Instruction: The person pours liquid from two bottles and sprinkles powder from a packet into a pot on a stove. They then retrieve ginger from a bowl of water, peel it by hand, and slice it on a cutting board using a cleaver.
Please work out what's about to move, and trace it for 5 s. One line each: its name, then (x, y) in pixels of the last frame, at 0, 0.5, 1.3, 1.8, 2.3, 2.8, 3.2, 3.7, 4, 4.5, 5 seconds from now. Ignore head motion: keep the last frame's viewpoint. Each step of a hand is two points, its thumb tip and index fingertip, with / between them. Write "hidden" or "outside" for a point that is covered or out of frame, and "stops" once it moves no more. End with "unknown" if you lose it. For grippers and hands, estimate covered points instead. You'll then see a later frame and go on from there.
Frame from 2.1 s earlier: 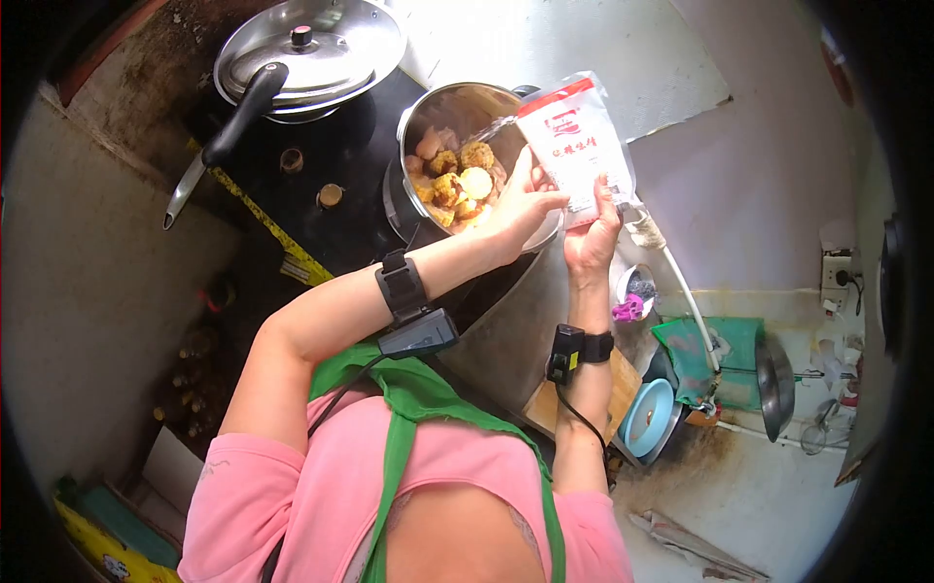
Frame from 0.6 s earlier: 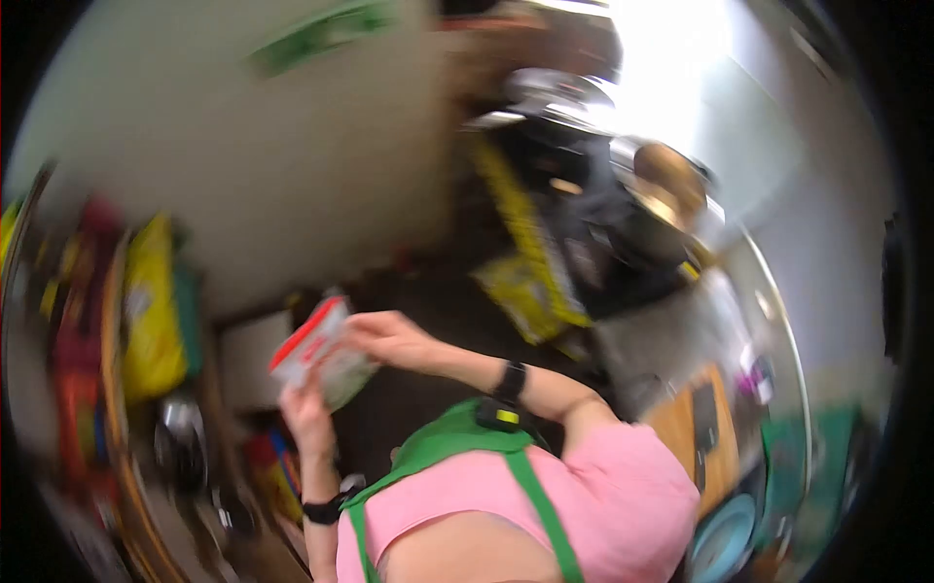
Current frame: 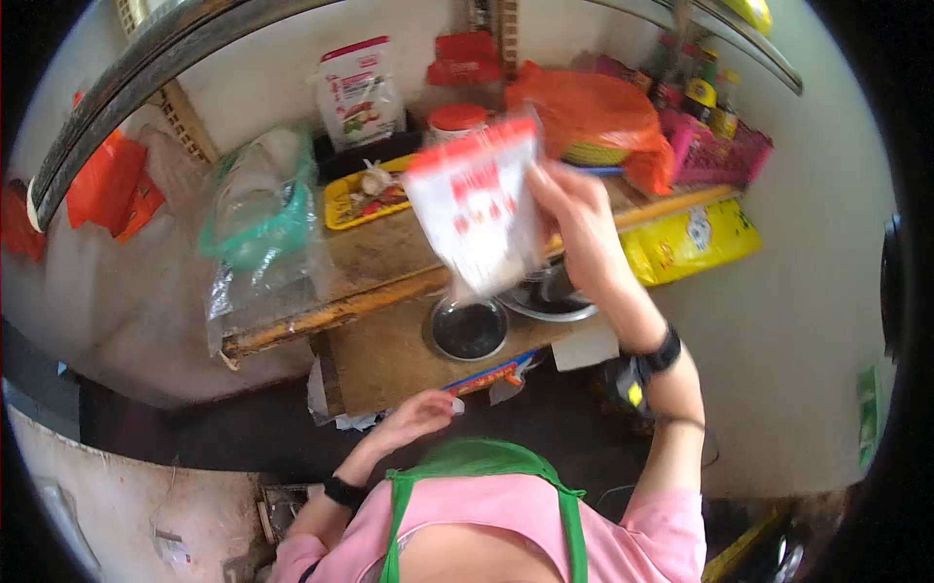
white seasoning packet with red top: (479, 208) (352, 115) (363, 107) stops
left hand: (447, 421)/(451, 399) (385, 448)/(384, 444) (401, 489)/(403, 489) outside outside outside (402, 578)/(407, 574) (443, 511)/(445, 509) (464, 507)/(464, 505) (435, 560)/(436, 555) outside
right hand: (530, 168)/(522, 201) (373, 99)/(377, 87) (424, 365)/(415, 366) outside outside outside (583, 386)/(575, 383) (621, 213)/(620, 177) (638, 248)/(643, 219) outside unknown

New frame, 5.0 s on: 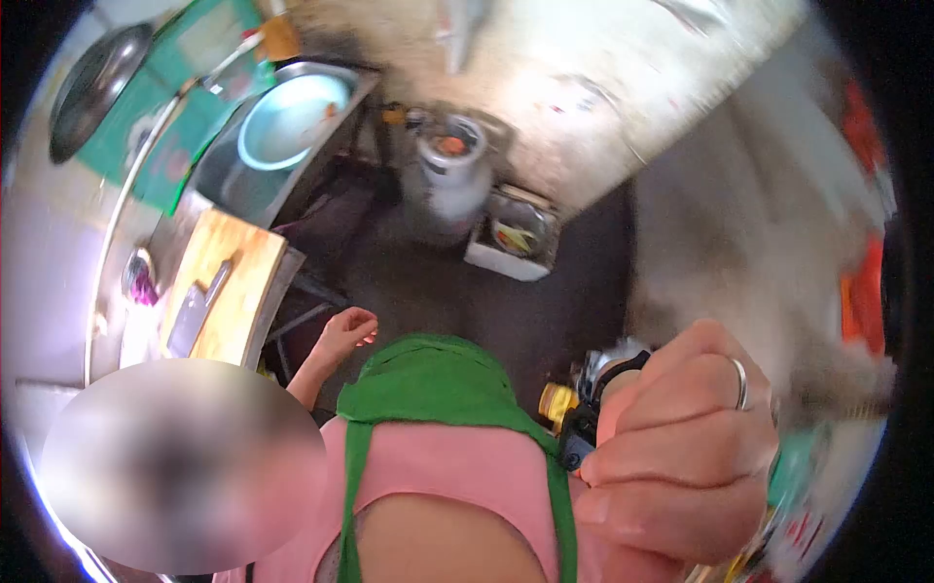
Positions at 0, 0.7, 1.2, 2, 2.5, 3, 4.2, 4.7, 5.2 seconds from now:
long thin tan root strands: (312, 128) (312, 128) (324, 139) (311, 142) (261, 108) (245, 109) (212, 169) (181, 178) (176, 167)
left hand: (375, 324)/(375, 323) (323, 238)/(327, 243) (308, 232)/(314, 241) (305, 220)/(312, 227) (276, 123)/(278, 132) (216, 125)/(216, 135) (201, 175)/(200, 175) (182, 188)/(181, 189) (178, 175)/(176, 175)
right hand: outside/(617, 533) (337, 99)/(333, 100) (323, 122)/(319, 122) (302, 139)/(303, 142) (258, 101)/(261, 111) (241, 100)/(243, 107) (219, 150)/(219, 150) (187, 171)/(186, 165) (183, 154)/(178, 154)

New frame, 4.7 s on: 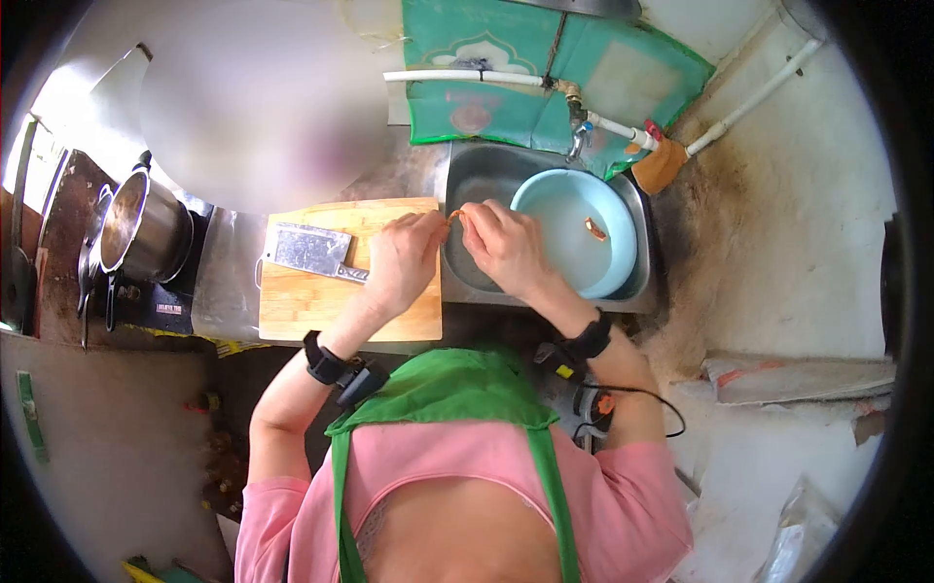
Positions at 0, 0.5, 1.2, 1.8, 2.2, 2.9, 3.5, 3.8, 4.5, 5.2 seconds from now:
long thin tan root strands: (452, 217) (461, 211) (456, 216) (452, 228) (457, 237) (458, 239) (455, 250) (455, 252) (454, 259) (446, 240)
left hand: (440, 234)/(438, 234) (452, 227)/(450, 222) (449, 225)/(448, 233) (444, 236)/(450, 229) (452, 253)/(457, 244) (452, 258)/(456, 252) (451, 260)/(450, 265) (449, 271)/(448, 268) (445, 257)/(450, 260) (442, 263)/(442, 254)
right hand: (464, 229)/(471, 224) (482, 227)/(479, 216) (466, 228)/(471, 218) (466, 237)/(467, 227) (468, 249)/(472, 237) (471, 246)/(465, 236) (462, 261)/(471, 260) (465, 259)/(469, 251) (478, 266)/(483, 262) (451, 236)/(452, 230)

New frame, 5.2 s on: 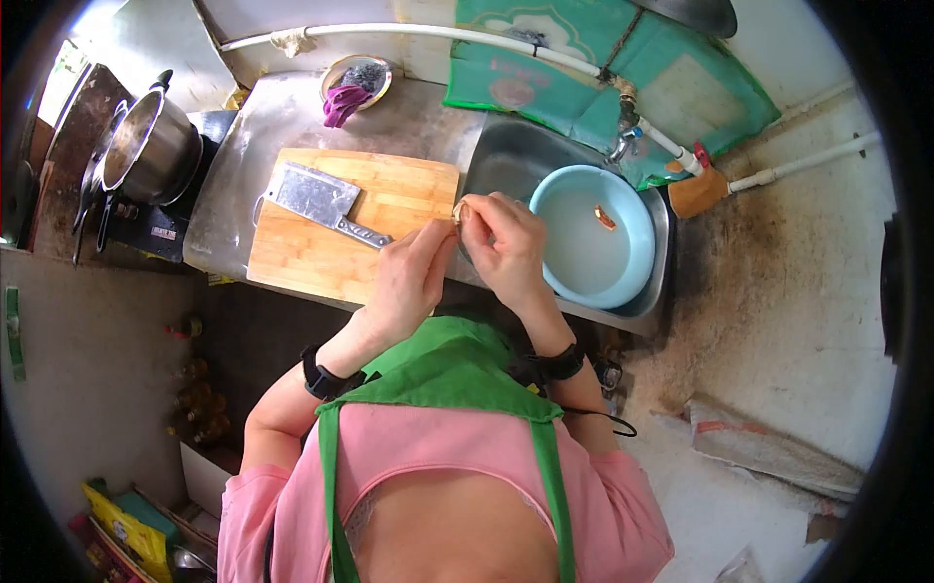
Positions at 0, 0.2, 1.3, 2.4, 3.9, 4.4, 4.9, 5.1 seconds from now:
long thin tan root strands: (458, 219) (450, 237) (452, 228) (442, 215) (456, 224) (454, 241) (459, 210) (456, 232)
left hand: (449, 244)/(451, 233) (444, 224)/(455, 236) (436, 222)/(438, 248) (431, 223)/(432, 225) (436, 225)/(438, 226) (455, 222)/(446, 241) (450, 229)/(447, 236) (458, 228)/(453, 242)
right hand: (465, 216)/(468, 210) (469, 220)/(463, 209) (469, 243)/(479, 238) (468, 210)/(449, 216) (474, 234)/(472, 232) (475, 216)/(461, 229) (466, 214)/(466, 214) (467, 212)/(467, 211)

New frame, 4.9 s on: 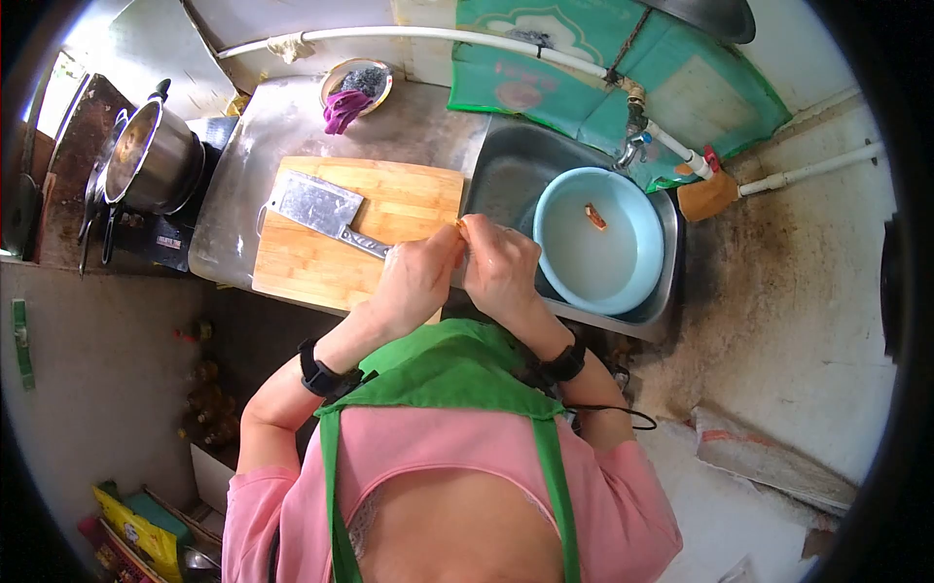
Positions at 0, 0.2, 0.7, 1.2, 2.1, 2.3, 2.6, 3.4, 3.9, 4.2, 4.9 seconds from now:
long thin tan root strands: (461, 227) (458, 250) (449, 221) (449, 228) (389, 246) (394, 236) (419, 265) (441, 257) (421, 240) (429, 265) (442, 270)
left hand: (452, 247)/(449, 253) (460, 247)/(456, 261) (444, 231)/(448, 242) (435, 221)/(432, 246) (351, 164)/(360, 170) (349, 170)/(370, 167) (404, 242)/(410, 213) (410, 243)/(409, 241) (405, 230)/(409, 253) (407, 235)/(411, 251) (416, 238)/(417, 257)
right hand: (468, 231)/(468, 231) (469, 229)/(470, 228) (471, 229)/(465, 209) (469, 233)/(467, 210) (400, 281)/(405, 250) (394, 269)/(398, 252) (405, 237)/(398, 238) (442, 241)/(440, 231) (439, 245)/(429, 230) (428, 252)/(428, 263) (442, 234)/(438, 235)

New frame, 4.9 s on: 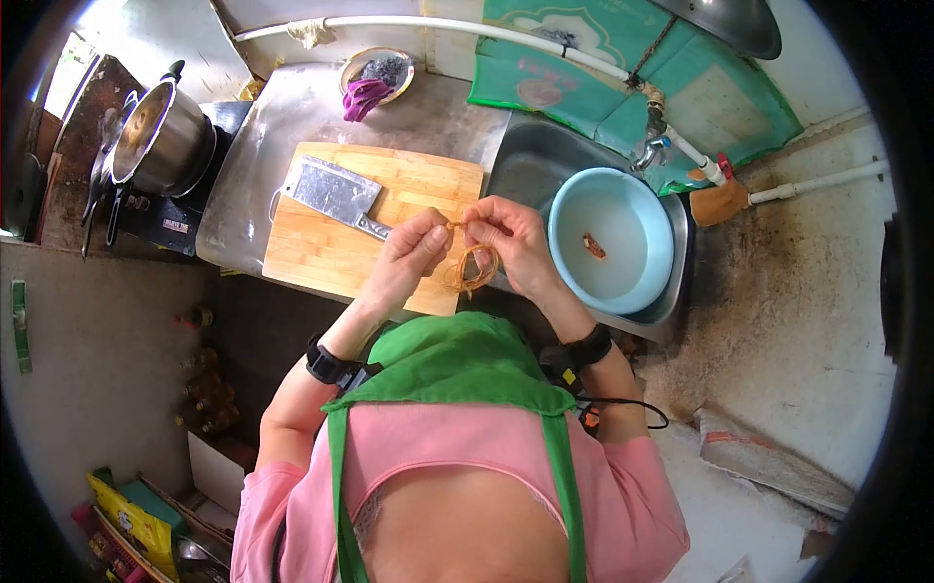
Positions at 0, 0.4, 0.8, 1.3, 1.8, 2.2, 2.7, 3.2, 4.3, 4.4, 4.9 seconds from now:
long thin tan root strands: (468, 259) (473, 262) (465, 258) (472, 266) (472, 275) (467, 272) (456, 257) (482, 274) (499, 251) (491, 252) (463, 265)
left hand: (444, 226)/(444, 245) (450, 225)/(451, 245) (438, 215)/(445, 222) (441, 212)/(443, 231) (452, 236)/(452, 260) (449, 222)/(445, 248) (430, 215)/(433, 232) (446, 244)/(448, 245) (452, 234)/(452, 240) (446, 235)/(446, 242) (442, 233)/(438, 236)
right hand: (470, 223)/(465, 224) (464, 224)/(462, 227) (462, 223)/(459, 223) (467, 233)/(466, 229) (466, 231)/(469, 232) (463, 225)/(471, 232) (469, 233)/(466, 230) (479, 239)/(484, 234) (471, 227)/(471, 229) (468, 227)/(466, 228) (491, 269)/(491, 257)

